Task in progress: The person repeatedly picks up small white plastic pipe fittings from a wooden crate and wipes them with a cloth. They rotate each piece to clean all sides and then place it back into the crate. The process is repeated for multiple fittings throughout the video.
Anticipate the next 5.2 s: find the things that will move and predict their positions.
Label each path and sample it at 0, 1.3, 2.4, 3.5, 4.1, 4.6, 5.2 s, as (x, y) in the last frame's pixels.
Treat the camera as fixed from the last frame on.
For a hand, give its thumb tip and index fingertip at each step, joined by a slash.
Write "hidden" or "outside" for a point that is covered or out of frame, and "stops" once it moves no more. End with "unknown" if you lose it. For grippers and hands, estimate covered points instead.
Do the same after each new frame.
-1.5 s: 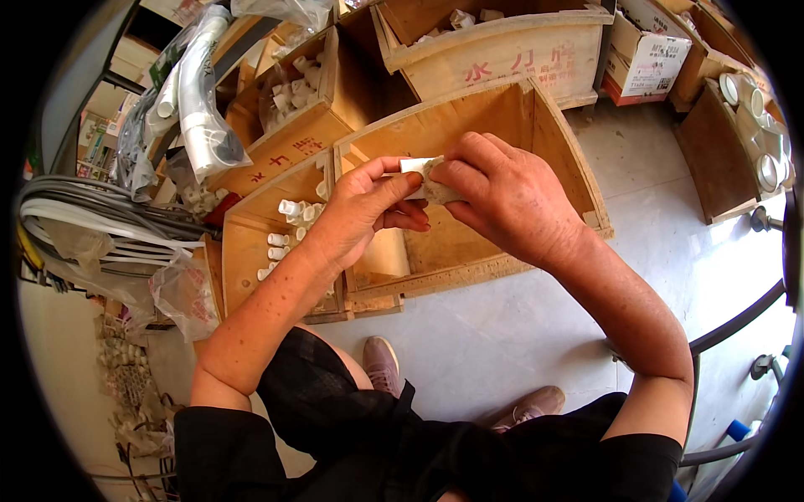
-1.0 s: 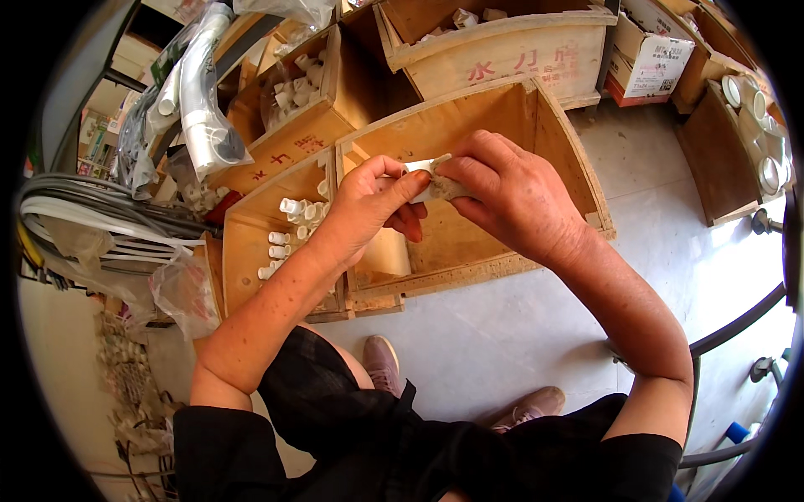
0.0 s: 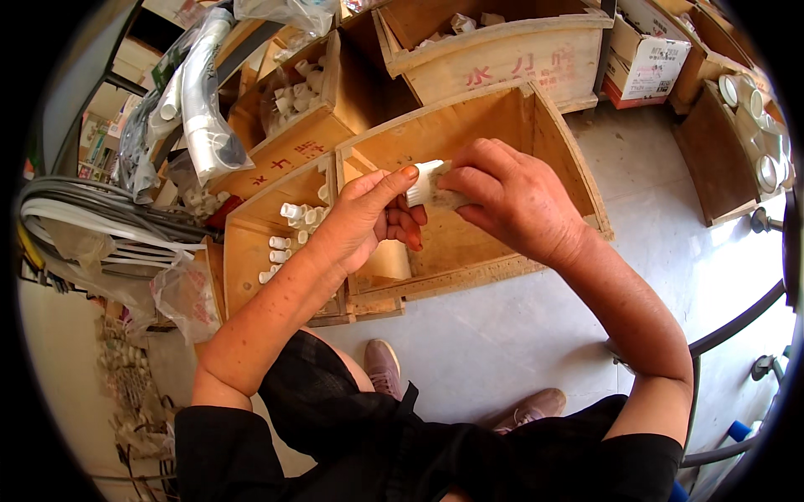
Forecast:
white plastic pipe fitting: (425, 182) (421, 175) (422, 178) (419, 192) (331, 132) (260, 176) (284, 266)
rolled beige cloth: (447, 190) (440, 189) (450, 189) (436, 191) (498, 204) (516, 208) (532, 207)
left hand: (405, 164)/(418, 190) (396, 155)/(415, 186) (397, 161)/(421, 181) (405, 173)/(432, 185) (307, 128)/(357, 119) (256, 163)/(284, 136) (316, 269)/(314, 253)
right hand: (469, 206)/(456, 182) (456, 199)/(450, 180) (469, 194)/(462, 180) (454, 203)/(443, 185) (482, 176)/(482, 162) (513, 160)/(504, 158) (523, 159)/(515, 158)

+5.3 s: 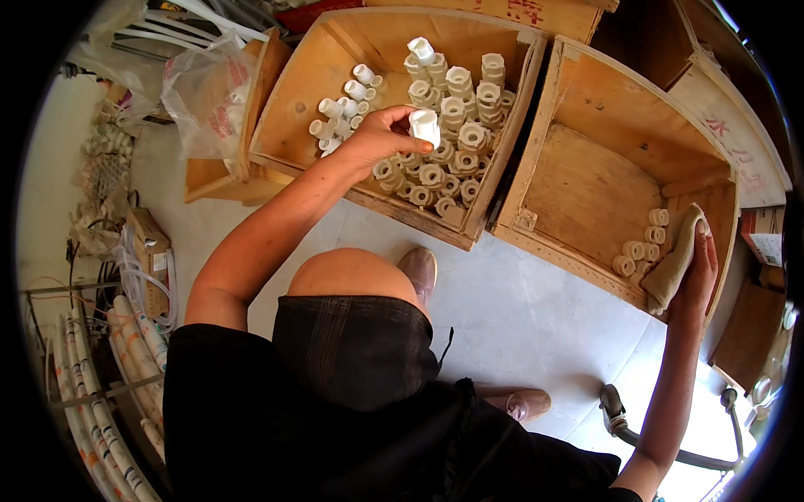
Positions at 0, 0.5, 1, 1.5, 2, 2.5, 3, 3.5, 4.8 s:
white plastic pipe fitting: (425, 128) (440, 136) (445, 136) (447, 137) (475, 124) (475, 124) hidden hidden hidden
rolled beige cloth: (672, 260) (672, 260) (672, 261) (670, 260) (666, 256) (684, 250) (703, 263) (708, 264) (711, 264)
left hand: (429, 148)/(430, 120) (440, 158)/(447, 130) (442, 153)/(452, 129) (437, 156)/(448, 127) (420, 139)/(426, 108) outside/(630, 492) (660, 261)/(662, 253) (621, 269)/(624, 248) (631, 241)/(619, 225)
right hand: (701, 225)/(690, 211) (700, 224)/(688, 211) (699, 223)/(688, 210) (698, 223)/(686, 209) (695, 220)/(684, 207) (717, 221)/(705, 207) (729, 237)/(727, 227) stops

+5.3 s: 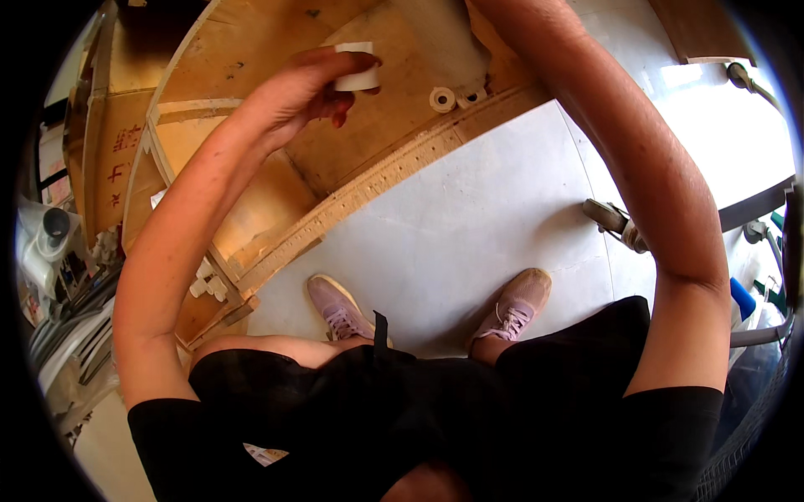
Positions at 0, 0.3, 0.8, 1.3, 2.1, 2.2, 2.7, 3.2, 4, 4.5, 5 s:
white plastic pipe fitting: (356, 68) (285, 76) (275, 87) (250, 104) (245, 99) (245, 100) (243, 101) (262, 127) (252, 98) (244, 133) (217, 130)
rolled beige cloth: (440, 38) (424, 55) (393, 93) (347, 105) (344, 104) (344, 105) (332, 96) (328, 103) (383, 44) (378, 70) (242, 69)
left hand: (367, 53)/(376, 68) (281, 56)/(318, 57) (222, 68)/(292, 36) (213, 95)/(275, 71) (207, 95)/(267, 66) (206, 96)/(266, 65) (198, 100)/(256, 64) (230, 125)/(300, 91) (241, 92)/(285, 69) (266, 162)/(259, 109) (245, 161)/(243, 107)
right hand: outside outside (308, 56)/(309, 27) (510, 226)/(498, 199) (507, 205)/(501, 181) (510, 200)/(506, 179) (515, 188)/(527, 201) (524, 166)/(524, 122) outside/(333, 2) outside/(297, 26) (247, 87)/(229, 41)

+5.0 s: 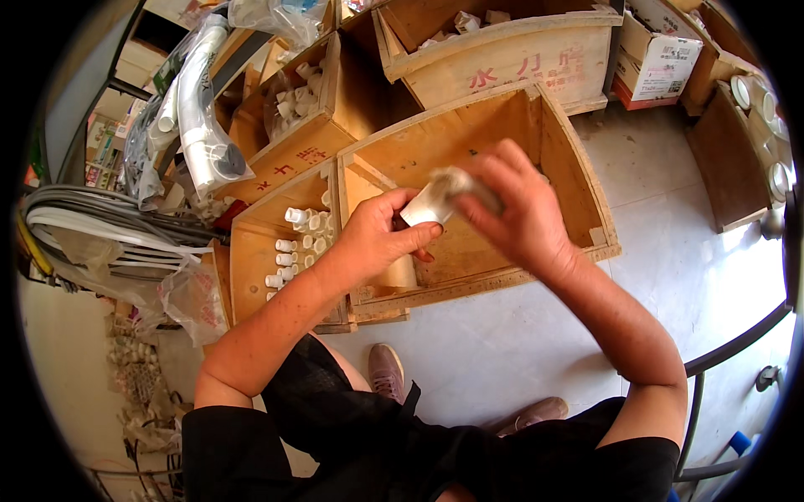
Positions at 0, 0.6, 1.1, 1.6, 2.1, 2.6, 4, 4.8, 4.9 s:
white plastic pipe fitting: (427, 207) (416, 217) (412, 211) (416, 213) (411, 204) (423, 205) (416, 198) stops
rolled beige cloth: (467, 190) (490, 168) (500, 172) (499, 177) (452, 216) (456, 214) (448, 219) (495, 194) (503, 211)
left hand: (440, 233)/(442, 203) (424, 246)/(423, 205) (418, 240)/(418, 192) (421, 245)/(423, 194) (422, 232)/(422, 177) (427, 235)/(423, 183) (417, 222)/(412, 177) (413, 223)/(409, 172) (410, 223)/(405, 173)
right hand: (465, 200)/(468, 172) (477, 181)/(479, 161) (488, 187)/(494, 160) (486, 192)/(491, 169) (457, 225)/(451, 195) (459, 230)/(457, 202) (461, 229)/(449, 201) (491, 202)/(491, 180) (486, 196)/(490, 173)

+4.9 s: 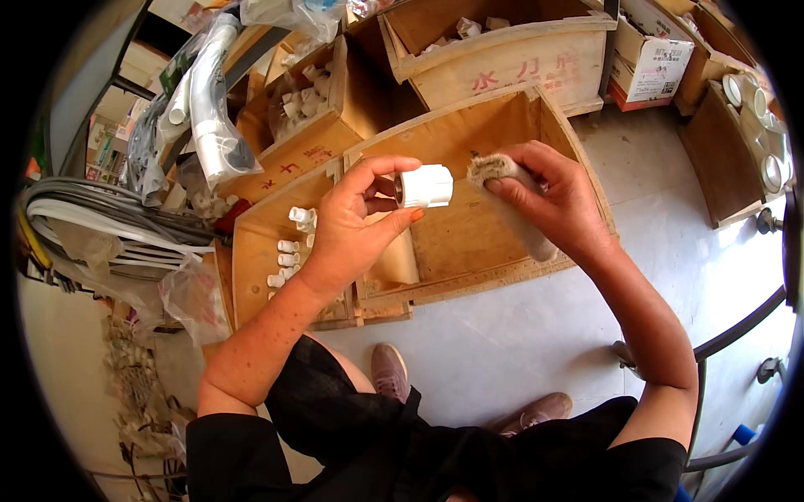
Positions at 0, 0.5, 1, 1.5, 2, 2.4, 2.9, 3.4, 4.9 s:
white plastic pipe fitting: (425, 186) (425, 183) (448, 208) (444, 201) (439, 196) (435, 193) (431, 188) (435, 192) (442, 197)
rolled beige cloth: (507, 201) (471, 211) (504, 167) (502, 176) (477, 204) (502, 176) (512, 178) (473, 204) (513, 182)
left hand: (419, 213)/(415, 165) (426, 208)/(419, 167) (439, 234)/(443, 183) (434, 228)/(437, 177) (441, 222)/(438, 175) (435, 212)/(427, 168) (429, 209)/(420, 165) (434, 211)/(427, 175) (436, 221)/(432, 174)
right hand: (491, 186)/(494, 165) (456, 210)/(458, 177) (494, 167)/(499, 150) (485, 175)/(495, 157) (468, 215)/(469, 191) (495, 189)/(498, 164) (507, 188)/(510, 169) (466, 216)/(467, 192) (495, 186)/(503, 161)

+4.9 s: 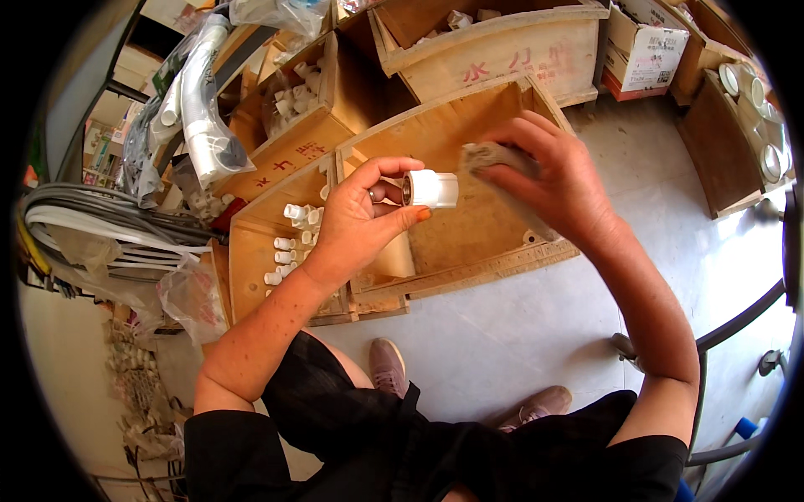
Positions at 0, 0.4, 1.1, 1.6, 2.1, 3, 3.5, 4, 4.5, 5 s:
white plastic pipe fitting: (431, 190) (421, 190) (417, 179) (419, 186) (422, 185) (421, 171) (427, 191) (424, 182) (425, 186) (429, 191)
rolled beige cloth: (502, 172) (500, 181) (462, 200) (464, 193) (464, 192) (470, 197) (497, 163) (504, 170) (452, 196) (452, 203)
left hand: (425, 214)/(420, 166) (411, 211)/(408, 169) (410, 195)/(409, 158) (418, 212)/(413, 161) (424, 210)/(421, 164) (419, 197)/(410, 152) (421, 217)/(417, 166) (417, 210)/(414, 159) (424, 208)/(419, 165) (432, 213)/(426, 167)
right hand: (484, 177)/(492, 152) (500, 187)/(502, 171) (458, 205)/(460, 183) (460, 203)/(458, 179) (457, 201)/(450, 176) (451, 196)/(447, 168) (479, 172)/(484, 142) (490, 176)/(493, 152) (461, 211)/(449, 187) (457, 213)/(457, 185)

